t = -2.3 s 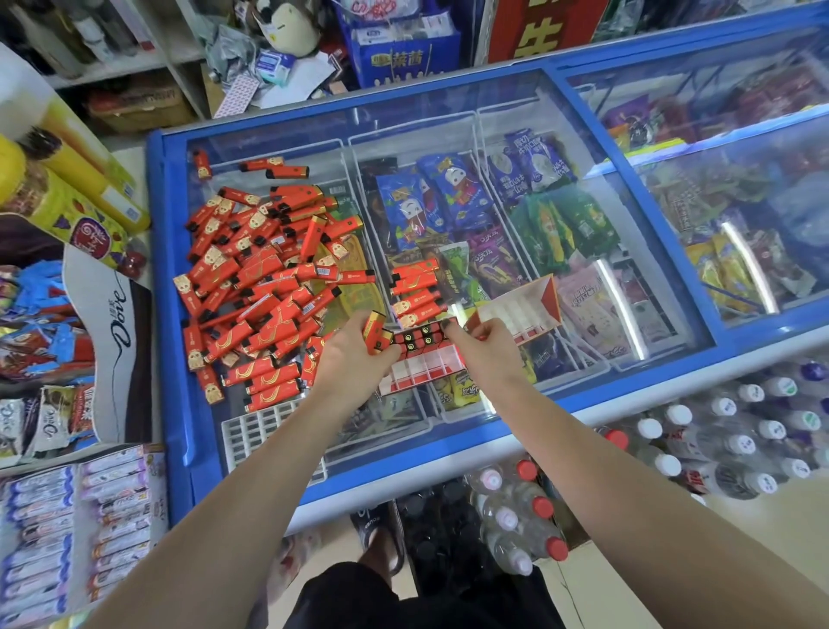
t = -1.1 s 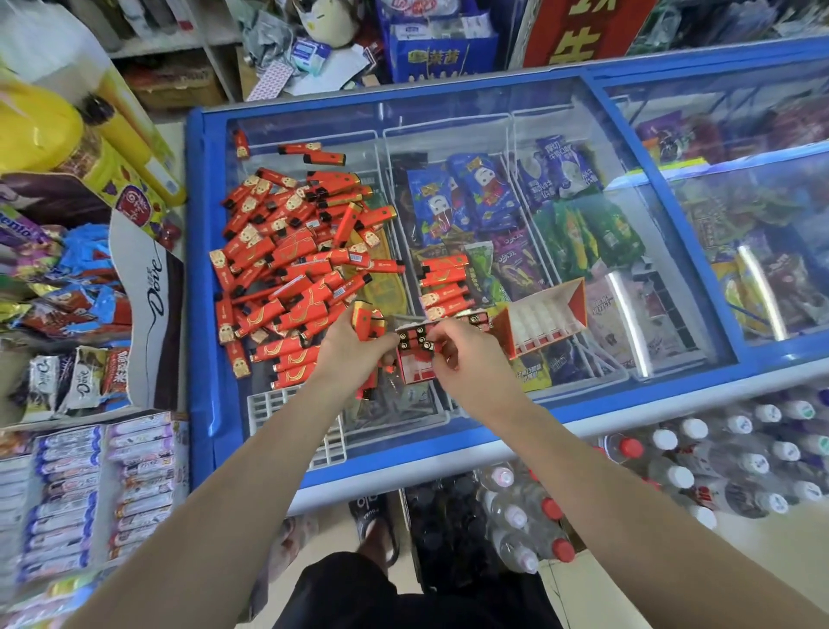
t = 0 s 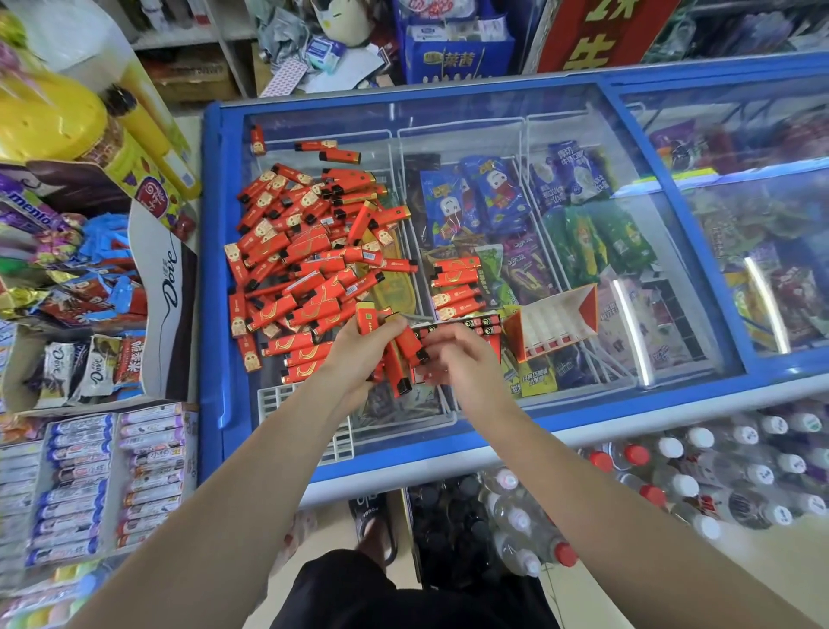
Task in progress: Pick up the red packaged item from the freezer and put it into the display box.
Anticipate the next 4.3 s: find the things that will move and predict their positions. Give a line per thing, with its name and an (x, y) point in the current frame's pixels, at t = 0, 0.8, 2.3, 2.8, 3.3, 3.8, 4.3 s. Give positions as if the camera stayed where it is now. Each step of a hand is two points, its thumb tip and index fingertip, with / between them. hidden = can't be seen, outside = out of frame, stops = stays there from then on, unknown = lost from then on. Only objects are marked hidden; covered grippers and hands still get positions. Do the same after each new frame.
red display box with rows of lighters: (456, 340) (441, 351) (446, 351) (450, 350) (448, 349) (448, 348) (463, 346)
bunch of red lighters: (381, 337) (388, 343) (390, 326) (388, 321) (398, 337) (397, 335) (411, 324)
red lighter: (409, 344) (473, 342) hidden hidden hidden hidden hidden
red lighter: (396, 370) (385, 394) (419, 345) (461, 352) (465, 347) hidden hidden
left hand: (406, 316)/(396, 323) (415, 348)/(401, 345) (406, 306)/(406, 308) (402, 313)/(405, 314) (420, 349)/(410, 346) (418, 336)/(409, 343) (404, 293)/(428, 321)
right hand: (443, 353)/(425, 342) (469, 353)/(467, 340) (462, 347)/(447, 340) (477, 349)/(472, 340) (471, 358)/(463, 348) (471, 353)/(464, 351) (425, 340)/(431, 331)

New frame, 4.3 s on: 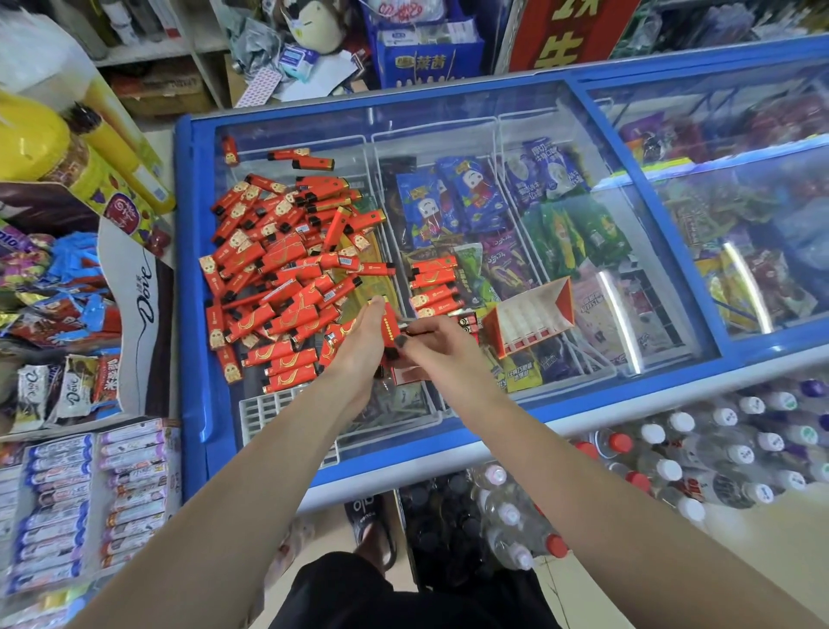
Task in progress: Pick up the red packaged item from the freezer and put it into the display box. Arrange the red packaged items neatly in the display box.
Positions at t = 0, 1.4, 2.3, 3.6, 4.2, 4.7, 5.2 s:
red display box with rows of lighters: (438, 345) (434, 347) (445, 345) (434, 346) (432, 345) (406, 334) (406, 334)
left hand: (378, 296)/(404, 322) (398, 331)/(398, 333) (419, 319)/(418, 322) (402, 336)/(399, 322) (399, 333)/(396, 323) (304, 360)/(297, 347) (263, 381)/(258, 351)
right hand: (400, 342)/(406, 332) (455, 343)/(461, 339) (474, 349)/(462, 348) (467, 333)/(474, 345) (470, 326)/(484, 371) (411, 296)/(418, 314) (356, 363)/(357, 357)

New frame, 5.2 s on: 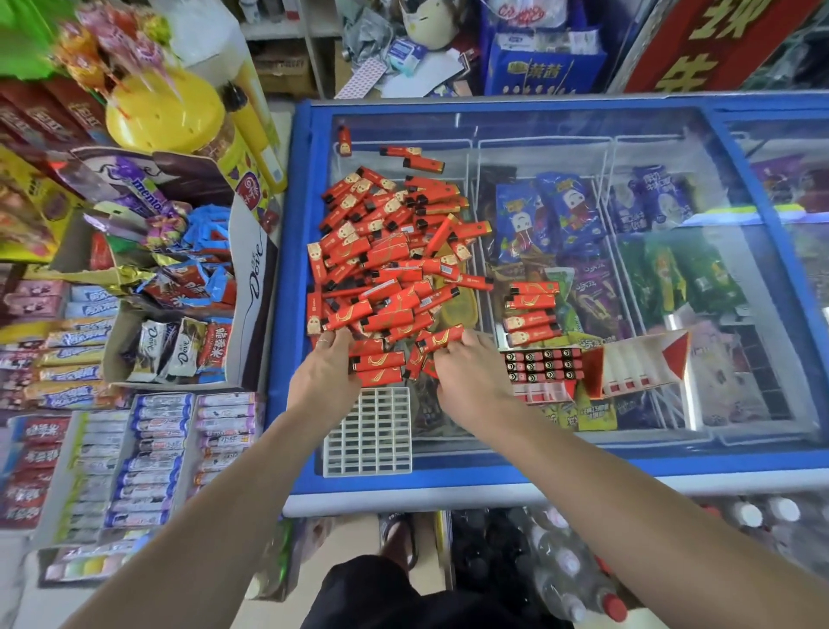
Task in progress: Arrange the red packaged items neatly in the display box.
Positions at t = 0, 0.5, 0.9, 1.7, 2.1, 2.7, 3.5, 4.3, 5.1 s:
bunch of red lighters: (377, 363) (377, 363) (377, 363) (377, 363) (385, 363) (384, 361) (386, 361) (365, 330) (620, 327)
bunch of red lighters: (435, 344) (430, 345) (420, 340) (415, 343) (411, 340) (416, 335) (421, 312) (418, 301) (671, 374)
left hand: (351, 375)/(350, 345) (373, 368)/(357, 331) (373, 361)/(360, 330) (360, 347)/(359, 342) (381, 380)/(372, 344) (381, 377)/(371, 339) (375, 363)/(377, 339) (378, 321)/(376, 323) (645, 359)/(623, 344)
right hand: (447, 377)/(446, 370) (450, 376)/(444, 367) (431, 331)/(432, 310) (442, 341)/(428, 320) (445, 361)/(418, 354) (440, 352)/(421, 335) (421, 323)/(417, 303) (410, 313)/(417, 296) (643, 396)/(653, 351)

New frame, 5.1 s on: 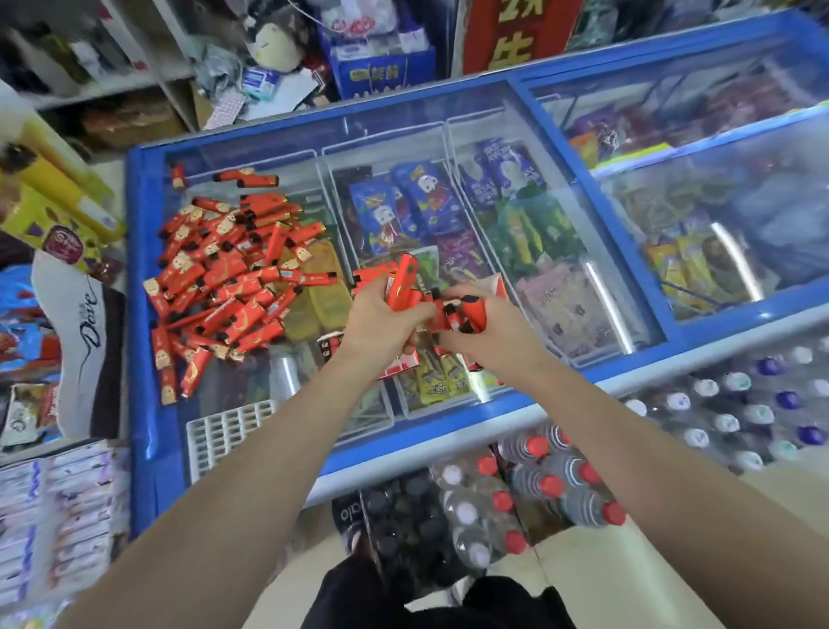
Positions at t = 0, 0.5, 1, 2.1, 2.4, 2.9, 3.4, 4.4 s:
red display box with white slotted insert: (471, 296) (471, 296) (458, 322) (471, 312) (471, 313) (472, 312) (467, 316) (464, 319)
bunch of red lighters: (403, 285) (460, 305) (417, 283) (424, 274) (423, 275) (423, 270) (436, 281) (422, 276)
bunch of red lighters: (464, 315) (510, 304) (486, 298) (462, 303) (461, 306) (470, 302) (504, 296) (484, 289)
left hand: (432, 308)/(413, 299) (479, 326)/(460, 314) (429, 302)/(407, 290) (435, 292)/(419, 280) (434, 293)/(417, 281) (444, 290)/(423, 280) (466, 298)/(446, 297) (437, 291)/(415, 280)
right hand: (438, 340)/(437, 299) (492, 330)/(476, 315) (480, 309)/(470, 301) (457, 305)/(449, 292) (455, 308)/(443, 296) (458, 298)/(453, 283) (484, 284)/(485, 267) (479, 297)/(470, 292)

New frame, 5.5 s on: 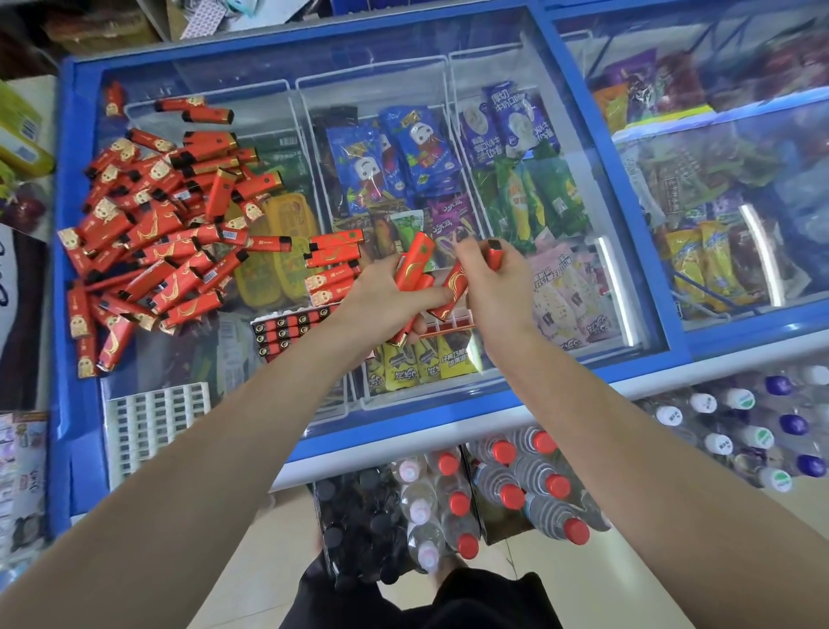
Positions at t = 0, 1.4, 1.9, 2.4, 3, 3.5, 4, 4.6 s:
bunch of red lighters: (413, 266) (386, 252) (384, 251) (383, 251) (383, 252) (384, 253) (422, 263) (400, 266)
bunch of red lighters: (469, 272) (454, 291) (481, 281) (471, 289) (461, 273) hidden hidden hidden
red lighter: hidden hidden hidden hidden hidden (387, 245) (429, 258) (497, 256)
left hand: (450, 296)/(431, 282) (402, 275)/(379, 258) (402, 275)/(375, 252) (402, 276)/(373, 247) (402, 275)/(373, 242) (404, 273)/(372, 239) (450, 284)/(434, 259) (421, 285)/(401, 255)
right hand: (459, 242)/(472, 269) (455, 289)/(443, 273) (474, 291)/(464, 258) (484, 288)/(467, 275) (484, 284)/(464, 269) (482, 287)/(467, 277) (435, 254)/(431, 266) (500, 251)/(501, 242)

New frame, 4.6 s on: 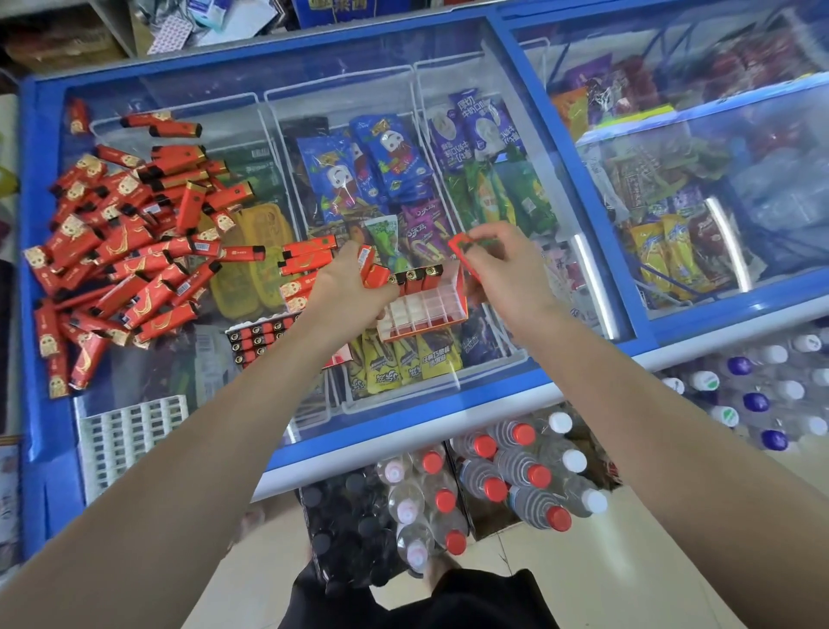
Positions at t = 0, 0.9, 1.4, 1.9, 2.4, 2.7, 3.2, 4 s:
red display box with white slotted insert: (424, 302) (418, 303) (419, 303) (420, 302) (421, 301) (412, 305) (402, 314) (414, 299)
bunch of red lighters: (372, 268) (364, 270) (365, 271) (365, 270) (357, 265) (351, 263) (342, 270) (358, 270)
red lighter: (464, 254) (451, 270) (445, 271) hidden hidden hidden hidden hidden
red lighter: hidden hidden hidden hidden (370, 303) (381, 287) (399, 287) (387, 299)
left hand: (393, 286)/(372, 258) (377, 285)/(354, 256) (378, 284)/(354, 255) (377, 284)/(354, 250) (369, 265)/(363, 260) (373, 253)/(364, 259) (370, 269)/(360, 277) (365, 275)/(369, 268)
right hand: (466, 249)/(468, 241) (459, 273)/(453, 265) (455, 279)/(456, 271) (464, 276)/(456, 269) (470, 282)/(461, 276) (447, 279)/(437, 265) (402, 306)/(397, 283) (400, 304)/(383, 295)

